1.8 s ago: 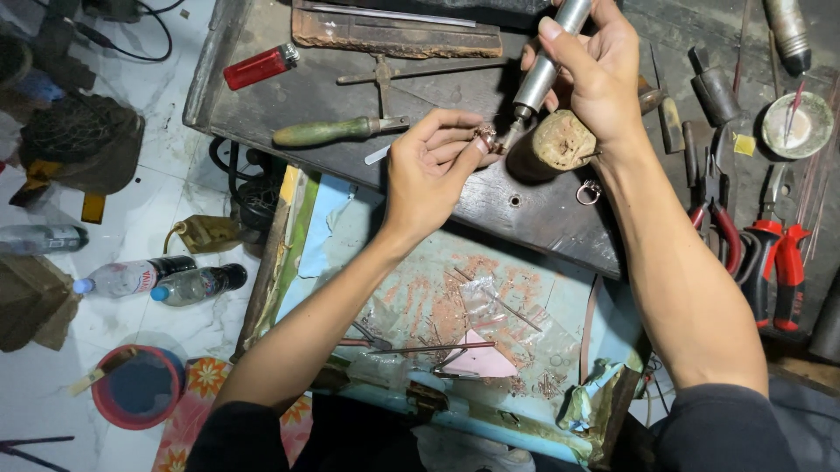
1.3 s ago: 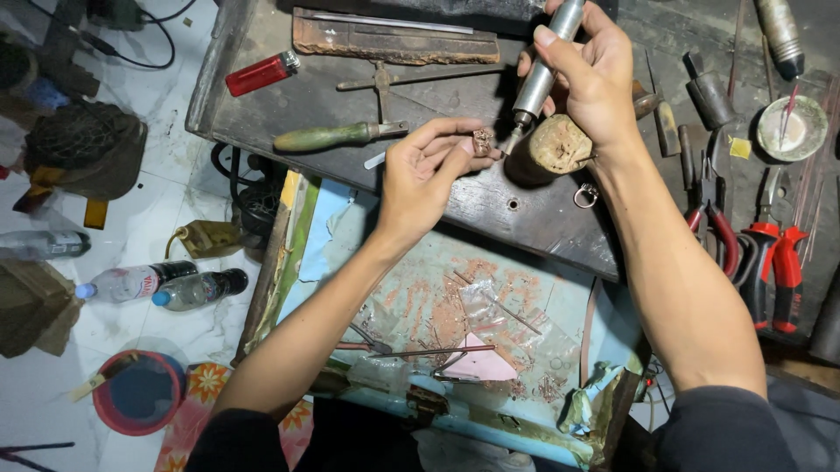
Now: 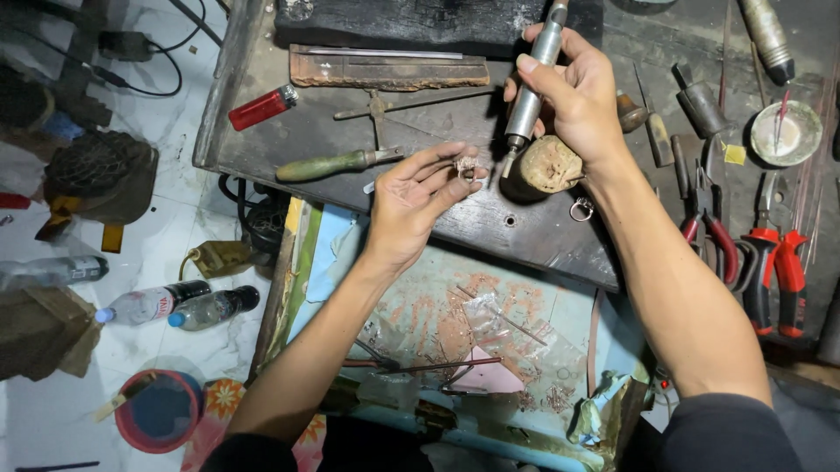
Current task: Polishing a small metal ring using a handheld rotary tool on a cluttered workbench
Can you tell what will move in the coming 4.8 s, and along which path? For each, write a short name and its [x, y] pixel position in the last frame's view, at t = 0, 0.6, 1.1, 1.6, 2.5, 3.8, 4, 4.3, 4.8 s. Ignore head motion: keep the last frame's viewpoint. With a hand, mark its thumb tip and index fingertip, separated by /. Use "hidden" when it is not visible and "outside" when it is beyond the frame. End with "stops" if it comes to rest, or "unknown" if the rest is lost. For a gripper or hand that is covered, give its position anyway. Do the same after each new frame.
left hand: [471, 189]/[464, 151] [476, 200]/[461, 153] [480, 187]/[471, 162] [481, 185]/[473, 155] [484, 188]/[477, 155] [485, 187]/[479, 158] [487, 186]/[479, 158] [485, 186]/[476, 157] [477, 177]/[470, 138]
right hand: [521, 60]/[526, 38] [520, 59]/[526, 40] [510, 69]/[529, 45] [516, 63]/[533, 41] [514, 62]/[534, 40] [511, 64]/[530, 43] [507, 70]/[527, 46] [508, 69]/[528, 46] [514, 62]/[533, 41]

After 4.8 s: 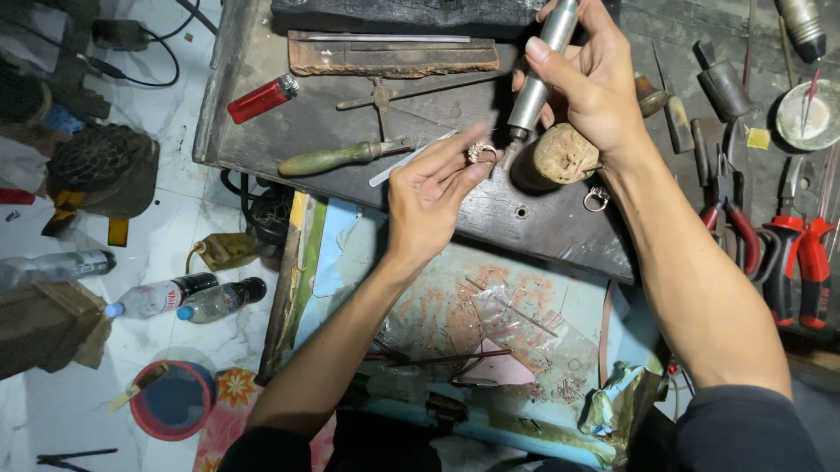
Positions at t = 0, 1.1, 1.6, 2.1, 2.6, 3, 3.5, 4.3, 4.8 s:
ornate metal ring: [483, 153] [489, 171] [489, 170] [490, 170] [490, 168] [487, 167] [491, 172] stops
left hand: [487, 169]/[480, 127] [508, 192]/[487, 158] [511, 191]/[488, 157] [511, 192]/[487, 159] [510, 189]/[486, 158] [509, 189]/[485, 155] [511, 193]/[490, 159] stops

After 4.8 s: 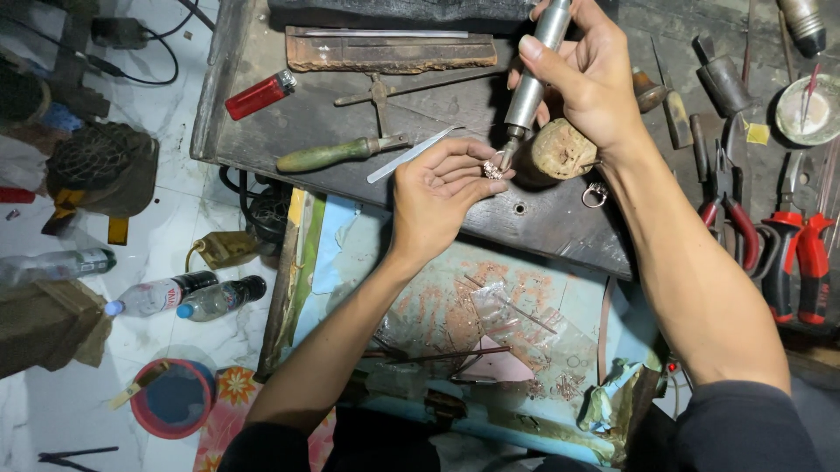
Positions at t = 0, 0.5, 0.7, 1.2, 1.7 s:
ornate metal ring: [495, 167] [485, 154] [482, 154] [485, 149] [489, 158]
left hand: [507, 187]/[489, 156] [487, 166]/[488, 143] [485, 163]/[488, 139] [479, 158]/[490, 128] [480, 157]/[490, 127]

